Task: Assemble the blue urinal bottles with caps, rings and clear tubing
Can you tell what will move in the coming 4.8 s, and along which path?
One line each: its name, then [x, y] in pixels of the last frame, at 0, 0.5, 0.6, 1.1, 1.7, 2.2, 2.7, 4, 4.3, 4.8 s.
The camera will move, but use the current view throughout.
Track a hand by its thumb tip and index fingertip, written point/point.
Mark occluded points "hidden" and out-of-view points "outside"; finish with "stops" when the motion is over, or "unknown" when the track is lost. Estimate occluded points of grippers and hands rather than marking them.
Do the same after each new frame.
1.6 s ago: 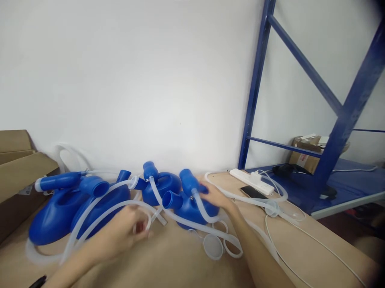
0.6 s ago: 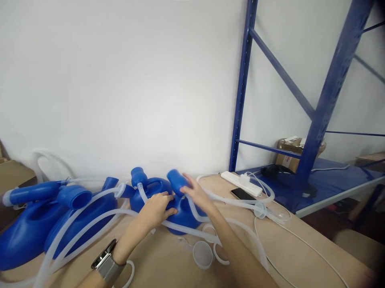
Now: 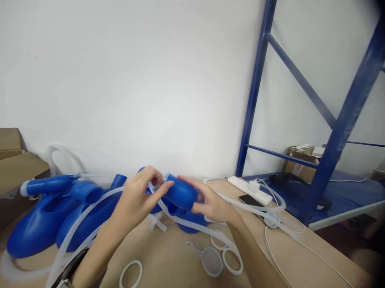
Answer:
blue funnel attachment: [180, 194] [165, 208] [171, 205] [188, 225] [184, 235] [205, 218] [170, 215] [129, 204] [131, 207] [125, 214]
clear corrugated tube: [220, 232] [220, 232] [222, 237] [235, 271] [242, 272] [260, 265] [283, 257] [255, 258] [256, 248] [257, 245]
white plastic ring: hidden hidden hidden [164, 221] [161, 234] [146, 282] [137, 267] stops
translucent cap with tab: hidden [156, 185] [156, 185] [126, 186] [136, 260] stops
left hand: [169, 181]/[159, 184] [159, 182]/[166, 177] [161, 183]/[168, 178] [133, 183]/[129, 187] [157, 238]/[155, 243] outside [161, 226]/[149, 183] [133, 204]/[125, 186] [135, 208]/[126, 191] [131, 207]/[120, 196]
right hand: [195, 209]/[177, 176] [156, 232]/[164, 178] [166, 227]/[163, 180] [197, 245]/[169, 196] [198, 256]/[167, 208] [209, 240]/[186, 199] [173, 242]/[166, 186] [171, 219]/[163, 196] [157, 219]/[163, 197] [150, 224]/[179, 226]

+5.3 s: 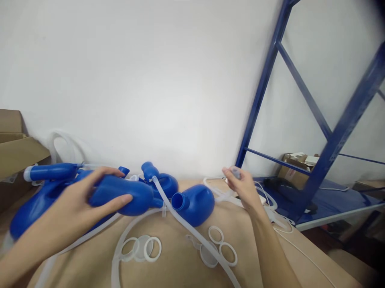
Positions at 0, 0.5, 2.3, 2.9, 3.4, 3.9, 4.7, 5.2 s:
blue urinal bottle: [196, 205] [196, 205] [196, 205] [196, 205] [198, 205] [192, 216] [192, 217] [202, 210]
blue funnel attachment: [123, 196] [136, 244] [160, 252] [160, 252] [160, 252] [160, 252] [155, 262] [158, 190]
clear corrugated tube: [272, 218] [272, 235] hidden [294, 236] [237, 215] stops
left hand: [122, 198]/[117, 176] [142, 226]/[142, 214] [55, 160]/[65, 147] [205, 129]/[203, 130] [199, 190]/[194, 188] [187, 197]/[185, 196] [147, 259]/[161, 231] [152, 215]/[154, 206]
right hand: [223, 168]/[231, 179] [188, 212]/[186, 188] [285, 130]/[290, 106] [253, 122]/[257, 102] [286, 217]/[275, 206] [194, 219]/[195, 191] [189, 219]/[190, 193] [195, 191]/[198, 182]

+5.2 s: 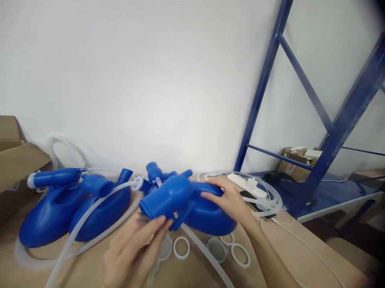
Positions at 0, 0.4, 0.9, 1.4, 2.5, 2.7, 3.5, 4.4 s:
blue urinal bottle: [211, 211] [217, 222] [202, 191] [194, 183] [188, 187] stops
blue funnel attachment: [169, 197] [197, 186] [202, 166] [187, 163] [184, 165] stops
blue urinal bottle with funnel: [157, 178] [157, 178] [157, 178] [157, 178] [156, 214] stops
clear corrugated tube: [206, 253] [206, 253] [206, 253] [206, 253] [189, 245] [196, 243] hidden [190, 249]
white plastic ring: [138, 183] [138, 183] [138, 183] [139, 184] [137, 189] hidden hidden [128, 192]
left hand: [163, 220]/[165, 212] [204, 213]/[214, 201] [137, 190]/[140, 183] [133, 194]/[137, 179] [141, 200]/[144, 195] [143, 198]/[145, 201] unknown
right hand: [202, 192]/[203, 182] [208, 199]/[206, 186] [203, 175]/[207, 172] [192, 171]/[193, 168] [165, 205]/[164, 189] [164, 203]/[164, 190] [165, 200]/[164, 190] [166, 204]/[164, 190]

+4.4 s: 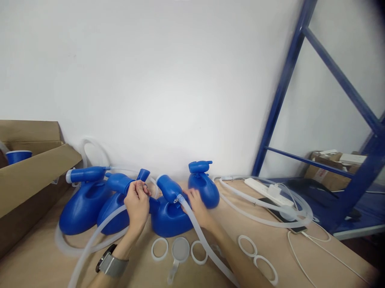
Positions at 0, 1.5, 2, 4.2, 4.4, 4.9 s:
clear corrugated tube: [211, 253] [214, 256] [214, 256] [213, 235] [212, 235] [224, 234]
white plastic ring: [147, 190] [150, 201] [153, 211] [164, 259] stops
left hand: [141, 180]/[146, 186] [159, 202]/[147, 206] [153, 216]/[143, 226] [189, 203]/[182, 216] [193, 201]/[187, 220] [162, 180]/[157, 173]
right hand: [182, 205]/[179, 191] [186, 202]/[185, 192] [187, 202]/[184, 192] [184, 197]/[185, 210] stops

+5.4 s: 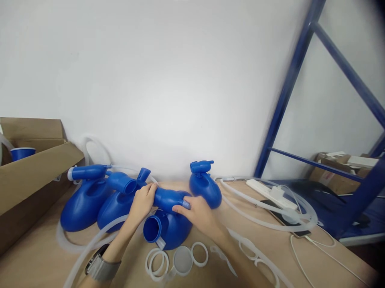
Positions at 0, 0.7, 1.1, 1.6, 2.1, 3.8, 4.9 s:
blue urinal bottle with funnel: [174, 226] [176, 225] [176, 221] [177, 220] [178, 219] [179, 215] [176, 214]
clear corrugated tube: [253, 248] [253, 244] [253, 243] [256, 241] [262, 240] [269, 241] [273, 244]
white plastic ring: hidden hidden hidden [154, 195] [158, 198] [164, 268] [167, 266]
translucent cap with tab: hidden hidden hidden [150, 192] [154, 189] outside outside
left hand: [158, 185]/[160, 191] [159, 184]/[164, 189] [164, 185]/[161, 195] [156, 183]/[160, 193] [152, 189]/[155, 189] [175, 266]/[178, 245] [177, 200]/[172, 187]
right hand: [172, 206]/[187, 213] [173, 206]/[186, 211] [175, 206]/[188, 212] [178, 204]/[192, 210] [183, 205]/[199, 209] [186, 201]/[197, 208] [181, 205]/[200, 207]

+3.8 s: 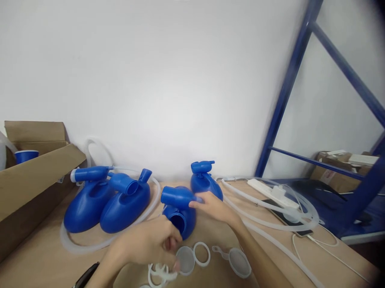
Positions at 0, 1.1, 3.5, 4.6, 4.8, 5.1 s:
blue urinal bottle with funnel: [181, 215] [178, 214] [178, 207] stops
clear corrugated tube: [271, 239] [274, 242] outside [277, 228] stops
left hand: [179, 264]/[181, 244] [178, 199]/[174, 187] [199, 160]/[190, 153] [155, 256]/[154, 243] [172, 218]/[164, 188] [171, 185]/[167, 179]
right hand: [187, 201]/[199, 207] [183, 205]/[202, 207] outside [210, 249]/[207, 218] [183, 223]/[191, 184] [174, 226]/[176, 194]

